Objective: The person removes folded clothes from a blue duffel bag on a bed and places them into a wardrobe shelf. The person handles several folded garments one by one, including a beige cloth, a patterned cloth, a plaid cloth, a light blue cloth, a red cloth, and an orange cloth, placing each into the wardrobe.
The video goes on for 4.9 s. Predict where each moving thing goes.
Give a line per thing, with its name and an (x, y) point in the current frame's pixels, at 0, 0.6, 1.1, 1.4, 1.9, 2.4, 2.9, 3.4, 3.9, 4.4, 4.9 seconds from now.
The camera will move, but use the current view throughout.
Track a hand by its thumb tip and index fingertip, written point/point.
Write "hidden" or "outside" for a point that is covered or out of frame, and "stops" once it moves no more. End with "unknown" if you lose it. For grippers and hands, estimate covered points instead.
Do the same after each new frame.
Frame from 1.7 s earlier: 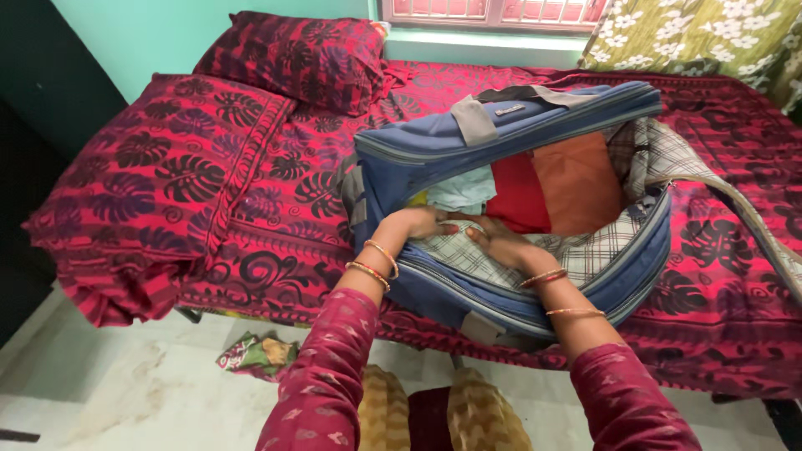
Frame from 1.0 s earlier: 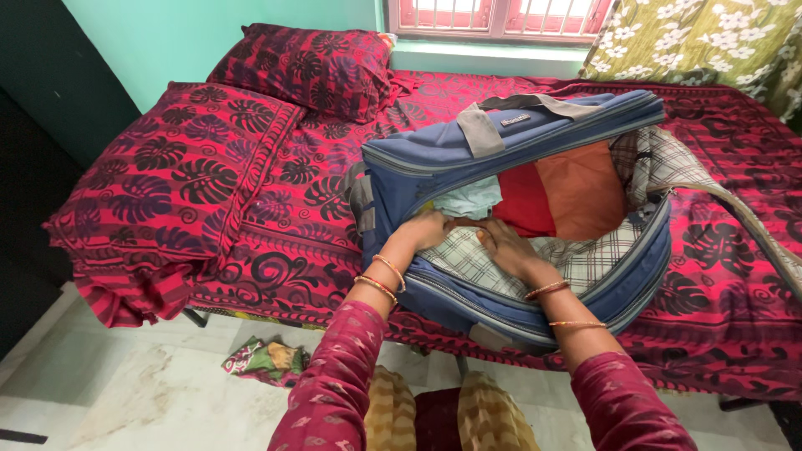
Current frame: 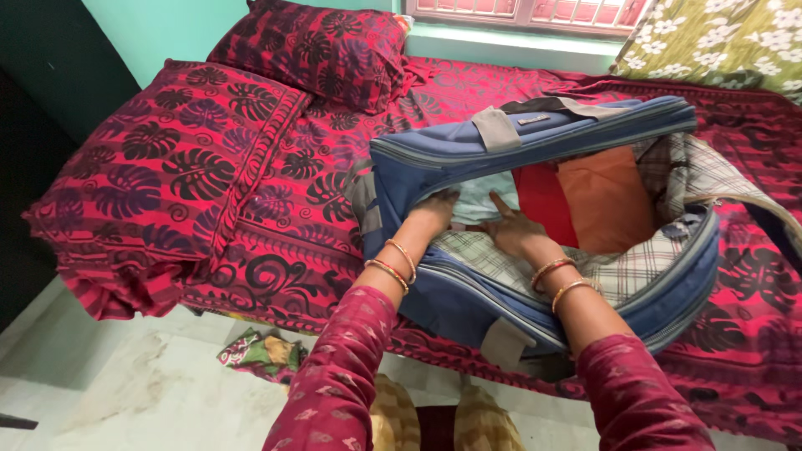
light blue folded cloth: (481, 199) (481, 199) (474, 196) (468, 196) (474, 202) (473, 220) (508, 224) (537, 185) (472, 188) (286, 249) outside
left hand: (445, 223)/(455, 194) (457, 228)/(458, 192) (440, 216)/(446, 205) (446, 222)/(444, 211) (437, 213)/(419, 214) (449, 231)/(440, 211) (484, 229)/(479, 184) (516, 196)/(488, 137) (420, 191)/(421, 191) (200, 282)/(242, 271) outside
right hand: (484, 223)/(488, 208) (481, 218)/(478, 210) (467, 217)/(464, 211) (460, 226)/(459, 225) (473, 227)/(474, 229) (498, 244)/(490, 251) (542, 224)/(519, 238) (581, 186)/(548, 195) (529, 169)/(506, 168) (344, 209)/(329, 206) (96, 321)/(104, 296)

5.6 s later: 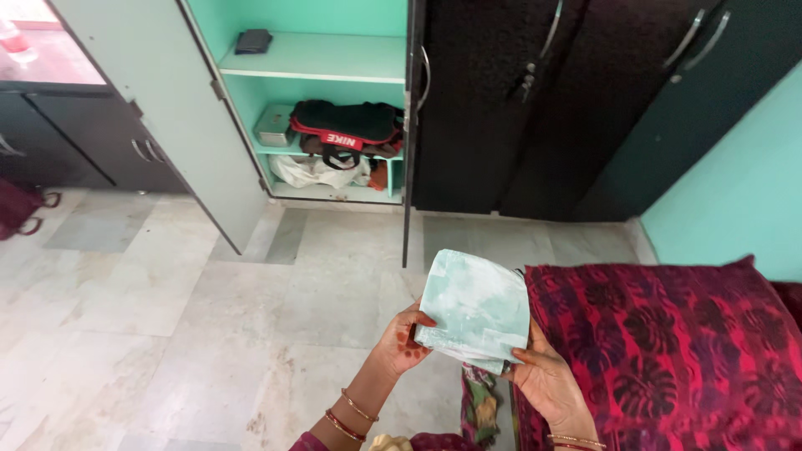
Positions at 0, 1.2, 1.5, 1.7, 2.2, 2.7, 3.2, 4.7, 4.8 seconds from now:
light blue folded cloth: (475, 308) (360, 141) (331, 109) (321, 83) outside outside outside outside outside
left hand: (432, 323)/(446, 289) (326, 163)/(338, 142) (298, 129)/(309, 111) (292, 101)/(300, 85) (271, 15)/(274, 3) outside outside outside outside
right hand: (516, 349)/(513, 308) (398, 158)/(399, 149) (366, 125)/(369, 119) (357, 97)/(359, 95) (334, 14)/(334, 9) outside outside outside outside

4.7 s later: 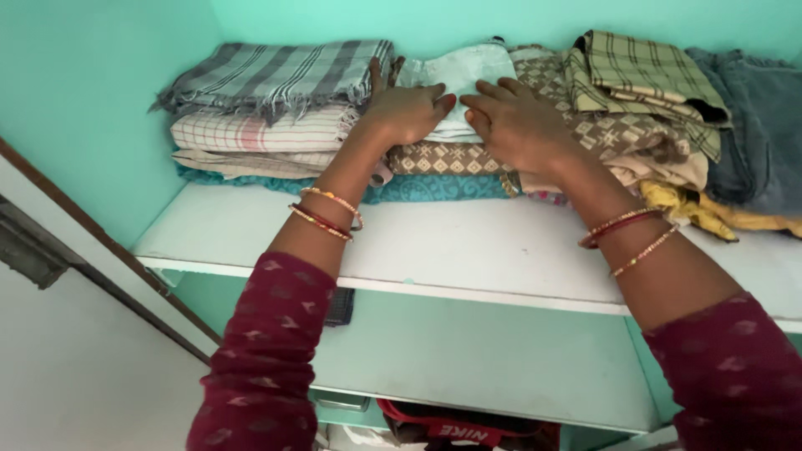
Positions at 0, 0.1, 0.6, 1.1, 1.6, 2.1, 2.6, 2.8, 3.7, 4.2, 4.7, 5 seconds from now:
light blue folded cloth: (459, 83) (459, 84) (443, 72) (443, 72) (443, 72) hidden hidden hidden hidden hidden hidden hidden
left hand: (449, 96)/(440, 84) (452, 98)/(441, 85) (457, 135)/(452, 93) (502, 405)/(507, 326) outside outside unknown
right hand: (469, 115)/(465, 95) (469, 116)/(464, 95) (500, 176)/(490, 142) (512, 390)/(509, 348) outside outside unknown

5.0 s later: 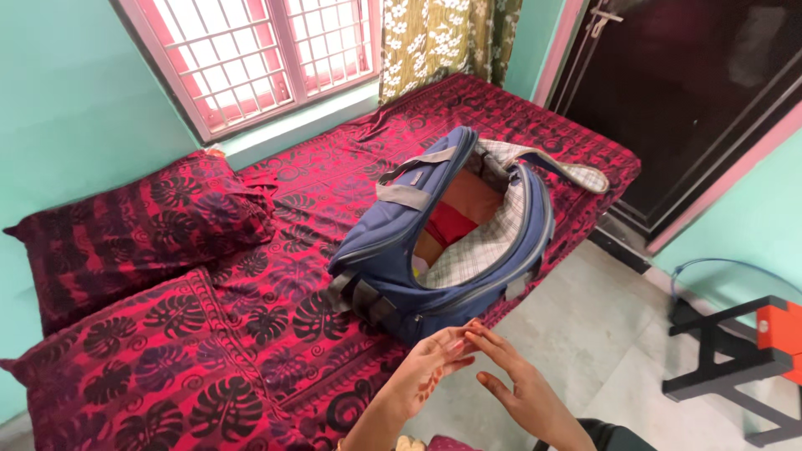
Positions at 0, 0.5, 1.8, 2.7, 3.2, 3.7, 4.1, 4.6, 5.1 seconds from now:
red folded cloth: (449, 225) (449, 225) (419, 239) (426, 237) (443, 240) (433, 269) (357, 321) (316, 404) (311, 443)
left hand: (459, 340)/(476, 331) (453, 259)/(458, 254) (415, 243)/(406, 251) (406, 231)/(418, 244) (416, 223)/(432, 224) (385, 254)/(395, 250) (310, 336)/(311, 322) outside outside
right hand: (477, 379)/(467, 333) (472, 269)/(457, 243) (432, 227)/(433, 228) (437, 223)/(431, 228) (464, 229)/(454, 222) (463, 252)/(445, 243) (407, 290)/(386, 303) (360, 373)/(335, 361) (330, 385)/(295, 385)

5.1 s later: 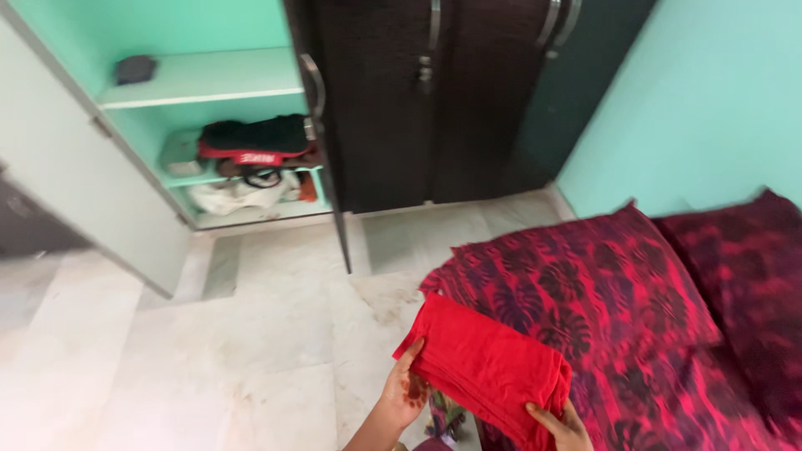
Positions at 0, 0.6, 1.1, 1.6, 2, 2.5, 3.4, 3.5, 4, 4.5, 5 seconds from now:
red folded cloth: (485, 366) (396, 353) (303, 294) (258, 233) (243, 179) (210, 102) outside outside outside outside outside
left hand: (420, 342)/(436, 337) (325, 362)/(336, 356) (235, 300)/(247, 300) (196, 248)/(204, 245) (188, 188)/(190, 182) (165, 112)/(167, 110) outside outside outside outside outside
right hand: (529, 404)/(537, 372) (452, 375)/(451, 342) (356, 304)/(361, 285) (311, 238)/(318, 228) (294, 186)/(302, 181) (252, 109)/(264, 105) outside outside outside outside outside

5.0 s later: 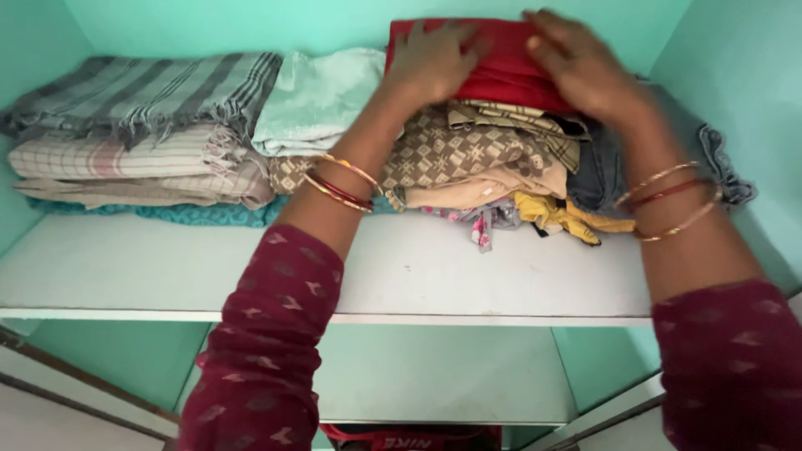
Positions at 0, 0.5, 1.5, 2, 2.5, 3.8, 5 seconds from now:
red folded cloth: (495, 63) (489, 85) (492, 87) (480, 93) (480, 93) hidden hidden
left hand: (485, 42)/(475, 25) (483, 76)/(460, 87) (497, 119)/(476, 68) (508, 345)/(505, 274) outside unknown
right hand: (536, 46)/(532, 18) (511, 70)/(506, 74) (537, 124)/(533, 87) (531, 303)/(528, 257) outside unknown

